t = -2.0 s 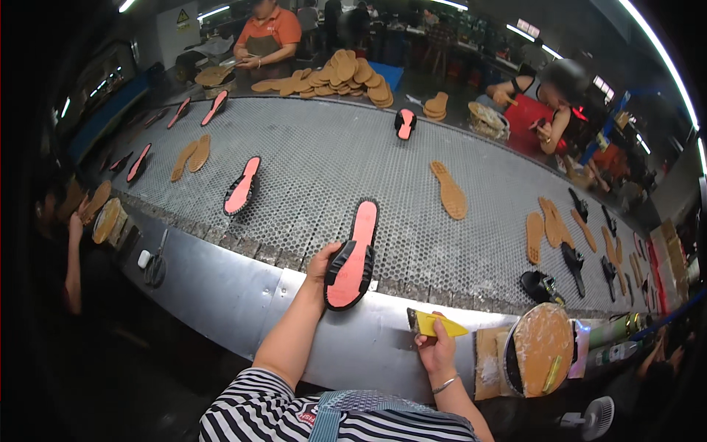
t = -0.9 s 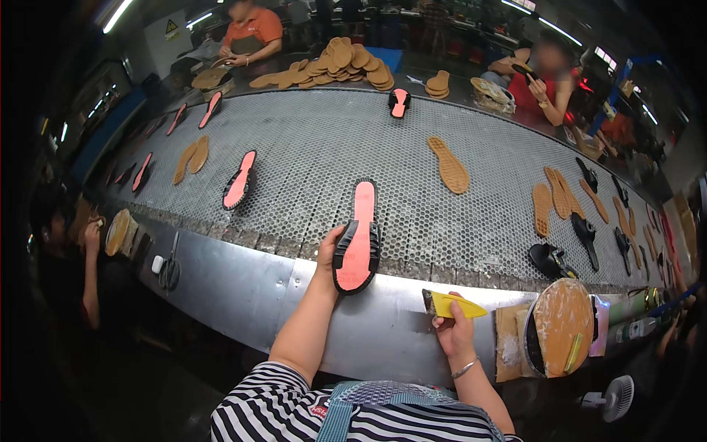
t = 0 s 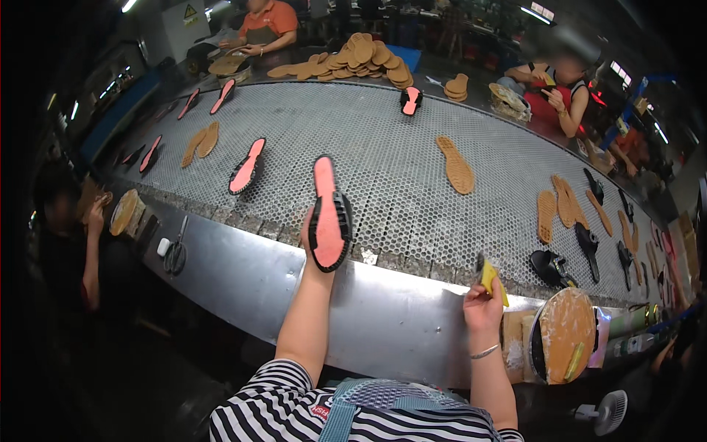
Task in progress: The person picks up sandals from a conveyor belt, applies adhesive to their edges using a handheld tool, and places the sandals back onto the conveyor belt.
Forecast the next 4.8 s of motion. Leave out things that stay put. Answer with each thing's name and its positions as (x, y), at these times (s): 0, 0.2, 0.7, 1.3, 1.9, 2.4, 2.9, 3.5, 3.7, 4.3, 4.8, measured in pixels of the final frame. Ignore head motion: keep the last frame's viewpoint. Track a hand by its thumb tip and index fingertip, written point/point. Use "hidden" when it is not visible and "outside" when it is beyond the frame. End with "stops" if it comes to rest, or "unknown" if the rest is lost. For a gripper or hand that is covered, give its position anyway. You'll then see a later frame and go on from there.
yellow glue brush: (492, 281) (470, 298) (476, 300) (481, 304) (552, 341) (589, 362) (582, 360) (556, 347) (563, 345) (548, 365) (551, 370)
black sandal with pink underside: (328, 214) (363, 225) (397, 231) (406, 236) (529, 317) (554, 326) (538, 328) (545, 335) (550, 337) (562, 331) (567, 329)
left hand: (315, 206)/(333, 196) (341, 210)/(367, 210) (365, 215)/(383, 220) (368, 217)/(385, 221) (470, 271)/(484, 283) (494, 291)/(503, 302) (483, 296)/(493, 307) (502, 308)/(509, 320) (511, 309)/(516, 323) (519, 299)/(523, 314) (531, 290)/(531, 306)
right hand: (496, 279)/(491, 271) (475, 294)/(471, 285) (477, 296)/(472, 289) (482, 299)/(477, 291) (554, 339)/(556, 327) (587, 356)/(589, 347) (577, 356)/(577, 350) (554, 342)/(553, 332) (558, 340)/(560, 329) (538, 362)/(544, 351) (541, 366)/(545, 357)

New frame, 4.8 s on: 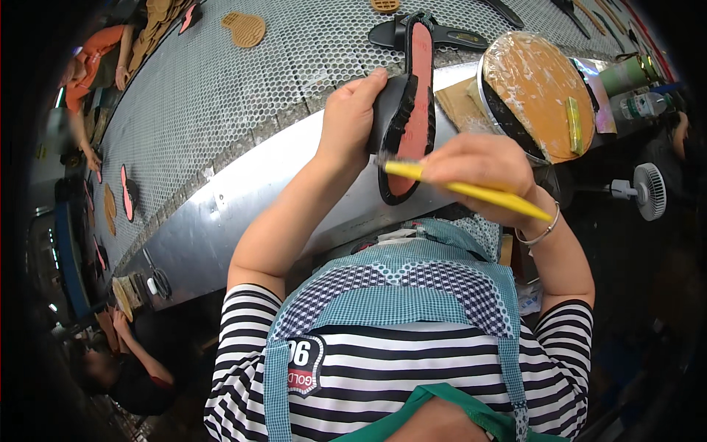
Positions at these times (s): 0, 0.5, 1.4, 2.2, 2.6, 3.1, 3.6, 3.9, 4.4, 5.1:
yellow glue brush: (464, 188) (530, 125) (533, 103) (565, 122) (577, 129) (560, 131) (563, 156) (536, 136) (531, 106) (504, 152)
black sandal with pink underside: (408, 113) (409, 98) (443, 122) (193, 126) (203, 110) stops
black sandal with pink underside: (436, 35) (436, 35) (436, 35) (436, 35) (436, 35) (440, 35) (400, 87) (459, 80) (502, 101) (497, 91)
left hand: (380, 68)/(401, 88) (372, 89)/(390, 110) (411, 122)/(415, 146) (184, 131)/(191, 135) (243, 61)/(246, 51) (368, 57)/(370, 56) (382, 114)/(348, 87) (356, 81)/(408, 83) (418, 94)/(457, 99) (421, 82)/(463, 93)
right hand: (443, 184)/(431, 170) (515, 125)/(510, 103) (514, 97)/(508, 82) unknown

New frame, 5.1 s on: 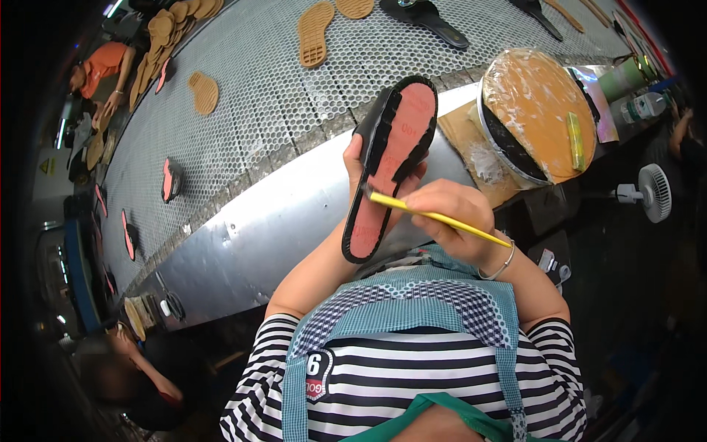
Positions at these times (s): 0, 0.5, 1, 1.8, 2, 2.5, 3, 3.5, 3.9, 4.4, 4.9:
yellow glue brush: (436, 217) (448, 194) (502, 158) (504, 141) (524, 119) (573, 132) (580, 140) (523, 167) (516, 144) (516, 152) (514, 209)
black sandal with pink underside: (389, 166) (389, 136) (379, 124) (405, 160) (412, 164) (347, 94) (325, 117) (430, 133) (457, 141) (458, 132) (449, 113)
left hand: (354, 134)/(410, 134) (366, 94)/(400, 89) (336, 108)/(373, 87) (372, 163)/(392, 134) (381, 168)/(398, 138) (332, 132)/(371, 107) (298, 120)/(312, 113) (384, 105)/(410, 118) (419, 114)/(441, 131) (421, 94)/(439, 115) (425, 79)/(434, 104)
right hand: (420, 211)/(419, 193) (424, 197)/(419, 181) (479, 164)/(474, 145) (498, 134)/(491, 115) (518, 110)/(512, 96) (561, 123)/(556, 114) (565, 136)/(561, 127) (520, 159)/(510, 146) (507, 136)/(500, 122) (496, 156)/(493, 139) (502, 200)/(490, 190)

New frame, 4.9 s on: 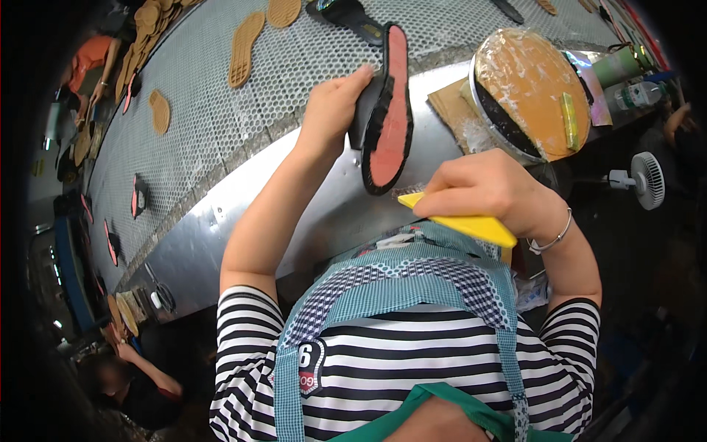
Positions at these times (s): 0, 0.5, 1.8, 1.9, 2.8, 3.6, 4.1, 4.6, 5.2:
yellow glue brush: (458, 222) (523, 75) (500, 135) (512, 117) (573, 131) (577, 145) (516, 136) (508, 133) (509, 127)
black sandal with pink underside: (386, 110) (422, 138) (428, 123) (429, 123) (199, 128) stops
black sandal with pink underside: (346, 18) (346, 18) (346, 18) (346, 18) (346, 18) (329, 25) (430, 123) (447, 128) (445, 114)
left hand: (367, 71)/(379, 98) (398, 129)/(400, 152) (403, 103)/(418, 126) (406, 101)/(422, 123) (166, 118)/(171, 114) (322, 24)/(296, 22) (388, 89)/(441, 90) (405, 92)/(459, 99) (414, 74)/(458, 83)
right hand: (446, 211)/(428, 201) (516, 65)/(509, 54) (482, 129)/(481, 114) (486, 118)/(487, 103) (563, 125)/(561, 114) (567, 134)/(566, 125) (510, 128)/(505, 112) (491, 129)/(489, 113) (489, 125)/(491, 106)

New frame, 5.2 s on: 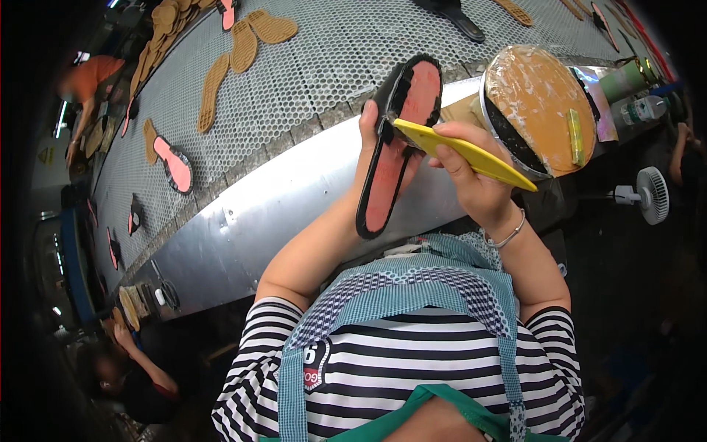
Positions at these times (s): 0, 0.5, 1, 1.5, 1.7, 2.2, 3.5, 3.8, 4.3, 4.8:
yellow glue brush: (462, 152) (437, 225) (523, 96) (507, 124) (529, 108) (557, 119) (513, 130) (516, 129) (526, 138) (520, 186)
black sandal with pink underside: (398, 141) (381, 110) (391, 132) (410, 140) (415, 145) (387, 104) (453, 115) (459, 109) (454, 105) (455, 95)
left hand: (362, 101)/(420, 105) (363, 65)/(396, 72) (352, 127)/(383, 96) (387, 138)/(411, 110) (386, 143)/(410, 116) (335, 112)/(391, 84) (408, 92)/(432, 105) (418, 85)/(444, 101) (424, 66)/(442, 82) (426, 64)/(439, 85)
right hand: (439, 152)/(438, 129) (427, 219)/(407, 211) (518, 88)/(510, 74) (496, 115)/(489, 99) (517, 100)/(510, 86) (548, 108)/(541, 98) (506, 125)/(497, 110) (506, 120)/(499, 106) (505, 141)/(504, 125) (508, 181)/(497, 169)

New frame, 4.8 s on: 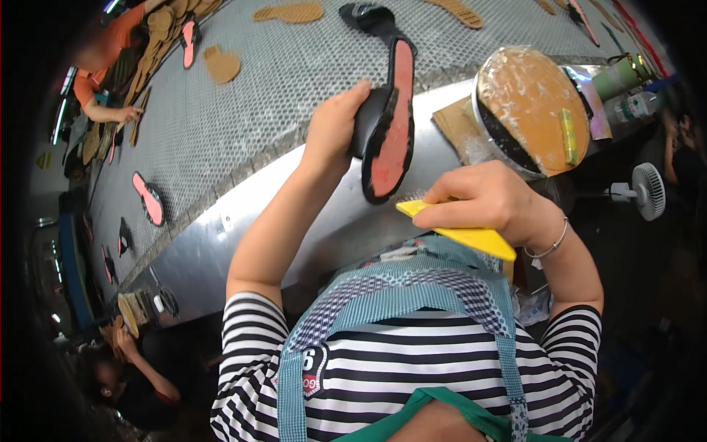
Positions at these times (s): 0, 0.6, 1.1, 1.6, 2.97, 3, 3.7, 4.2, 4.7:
yellow glue brush: (457, 229) (511, 96) (517, 114) (506, 105) (565, 143) (573, 144) (578, 150) (523, 150) (525, 148)
black sandal with pink underside: (389, 122) (413, 149) (422, 152) (428, 139) (224, 121) stops
black sandal with pink underside: (373, 21) (373, 21) (373, 21) (373, 21) (355, 44) (353, 42) (424, 103) (488, 136) (493, 136)
left hand: (363, 84)/(380, 107) (391, 144)/(398, 169) (401, 155)/(390, 178) (394, 153)/(387, 171) (364, 32)/(335, 34) (366, 35)/(336, 33) (389, 132)/(372, 112) (426, 108)/(468, 117) (434, 109)/(472, 119)
right hand: (445, 222)/(428, 212) (502, 88)/(497, 71) (498, 111)/(492, 94) (501, 96)/(494, 93) (549, 145)/(549, 130) (557, 141)/(556, 129) (569, 141)/(567, 133) (522, 142)/(518, 128) (513, 141)/(513, 128)

